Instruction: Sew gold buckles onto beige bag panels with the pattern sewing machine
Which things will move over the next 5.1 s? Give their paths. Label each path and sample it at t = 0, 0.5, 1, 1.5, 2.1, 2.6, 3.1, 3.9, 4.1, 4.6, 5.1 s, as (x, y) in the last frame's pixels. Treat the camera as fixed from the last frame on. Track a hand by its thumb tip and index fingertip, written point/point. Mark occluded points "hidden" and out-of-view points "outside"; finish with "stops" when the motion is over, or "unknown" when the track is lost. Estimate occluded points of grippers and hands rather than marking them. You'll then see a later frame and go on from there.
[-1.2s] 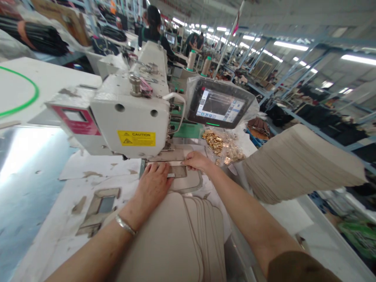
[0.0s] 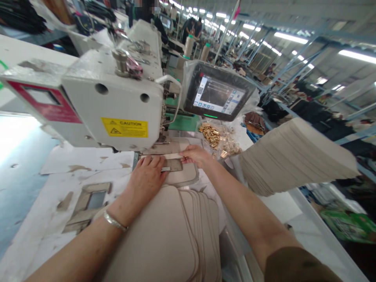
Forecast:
beige bag panel: (175, 171) (175, 171) (175, 171) (166, 172) (140, 176) (141, 173) (159, 169) (168, 165) (171, 163) (194, 166) (235, 204)
narrow beige strap: (169, 157) (159, 157) (163, 157) (159, 158) (132, 159) (133, 155) (151, 154) (161, 157) (165, 155) (190, 162) hidden
gold buckle: (183, 157) (185, 155) (185, 155) (180, 155) (156, 157) (156, 154) (176, 151) (186, 154) (192, 155) (215, 165) hidden
beige bag panel: (156, 235) (156, 235) (156, 235) (156, 235) (156, 235) (156, 235) (156, 235) (156, 235) (156, 235) (156, 235) (150, 247)
left hand: (167, 171)/(166, 159) (176, 171)/(178, 158) (153, 174)/(152, 161) (149, 172)/(146, 164) (108, 167)/(115, 166) (111, 161)/(116, 159) (113, 163)/(121, 158) (135, 179)/(137, 174) (144, 202)/(148, 190) (147, 201)/(148, 194) (160, 203)/(154, 207)
right hand: (177, 154)/(184, 152) (176, 158)/(183, 156) (180, 157)/(182, 157) (177, 157)/(178, 159) (155, 159)/(156, 161) (154, 155)/(155, 157) (173, 154)/(175, 154) (182, 156)/(183, 157) (187, 156)/(188, 157) (207, 167)/(211, 167) unknown

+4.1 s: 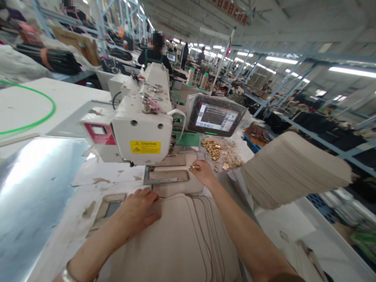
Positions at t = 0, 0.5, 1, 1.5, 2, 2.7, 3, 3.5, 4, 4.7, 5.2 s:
beige bag panel: (177, 175) (198, 177) (235, 211) (293, 263) stops
narrow beige strap: (172, 168) (194, 174) hidden hidden hidden hidden hidden hidden hidden hidden hidden
gold buckle: (196, 168) (217, 176) hidden hidden hidden hidden hidden hidden hidden hidden hidden
beige bag panel: (160, 243) (160, 243) (161, 251) (181, 239) (205, 187) (177, 176) stops
left hand: (154, 211)/(157, 201) (157, 210)/(157, 204) (168, 211)/(163, 215) (181, 201)/(175, 205) (184, 212)/(184, 212) (171, 212)/(169, 197) (170, 214)/(165, 196) (169, 213)/(163, 196) (170, 215)/(166, 197) (169, 213)/(166, 197) (169, 212)/(167, 200)
right hand: (191, 169)/(192, 170) (210, 178)/(214, 179) unknown

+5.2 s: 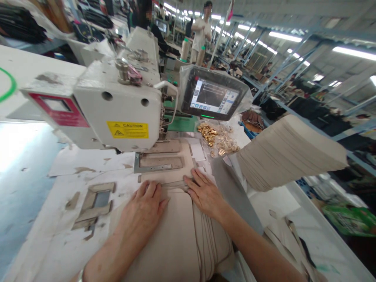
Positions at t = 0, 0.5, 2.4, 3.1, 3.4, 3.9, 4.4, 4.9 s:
beige bag panel: (169, 165) (176, 170) stops
narrow beige strap: hidden hidden (77, 169) (126, 193) (169, 174) (175, 169) (170, 157) (166, 158)
gold buckle: hidden hidden (191, 165) (177, 170) (173, 170) (178, 167) (179, 155) (174, 154)
left hand: (164, 199)/(161, 187) (164, 197)/(163, 188) (77, 168)/(83, 164) (164, 178)/(168, 178) (165, 177)/(172, 174) (169, 177)/(174, 158) (171, 174)/(167, 159) (168, 172)/(160, 157)
right hand: (189, 190)/(184, 178) (190, 190)/(188, 176) (193, 156)/(192, 160) (175, 174)/(173, 169) (176, 180)/(168, 167) (173, 186)/(168, 176) (174, 157)/(179, 159) (169, 158)/(176, 159)

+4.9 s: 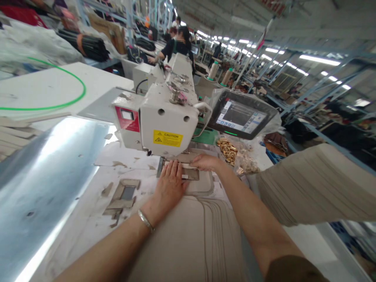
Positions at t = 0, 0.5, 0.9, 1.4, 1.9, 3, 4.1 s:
narrow beige strap: (186, 166) (185, 165) (187, 165) (187, 165) (188, 165) (179, 165) (178, 164)
gold buckle: (193, 164) (193, 163) (198, 164) (199, 164) (201, 167) (202, 167) (196, 165)
left hand: (185, 180)/(180, 164) (185, 178)/(182, 165) (185, 178)/(183, 166) (185, 178)/(182, 167) (186, 178)/(183, 167) (191, 180)/(191, 168) (173, 177)/(168, 170)
right hand: (188, 166)/(194, 169) (190, 165)/(194, 169) (195, 167)/(201, 171) (196, 164)/(200, 167) (196, 165)/(202, 164) (196, 167)/(200, 167) (193, 167)/(194, 169)

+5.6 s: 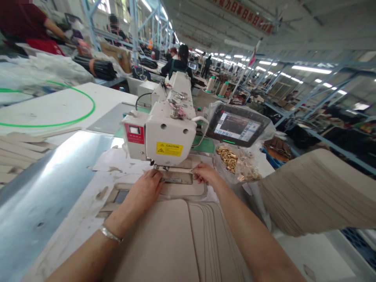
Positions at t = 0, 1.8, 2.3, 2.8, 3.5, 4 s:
beige bag panel: (182, 185) hidden outside stops
gold buckle: (194, 171) hidden outside stops
beige bag panel: (160, 243) (185, 240) (227, 217) (195, 180) (187, 181) (191, 182)
left hand: (163, 180)/(164, 179) (183, 209)/(181, 211) (190, 208)/(195, 195) (193, 223)/(199, 212) (186, 216)/(179, 197) (184, 214)/(180, 197)

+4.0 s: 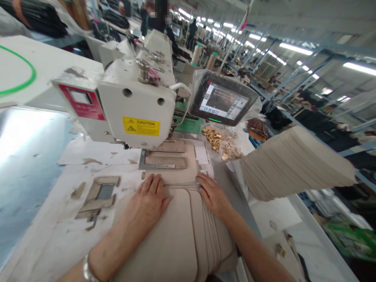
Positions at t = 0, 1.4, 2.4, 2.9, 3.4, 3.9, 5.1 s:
gold buckle: hidden hidden hidden hidden hidden (216, 143) (196, 168)
left hand: (168, 196)/(163, 181) (164, 200)/(162, 187) (165, 199)/(161, 184) (165, 199)/(165, 191) (163, 197)/(162, 192) (162, 195)/(162, 193) unknown
right hand: (200, 189)/(194, 179) (198, 188)/(193, 179) (198, 188)/(192, 179) (198, 188)/(192, 180) (197, 188)/(191, 182) (216, 144)/(213, 140) (194, 171)/(198, 175)

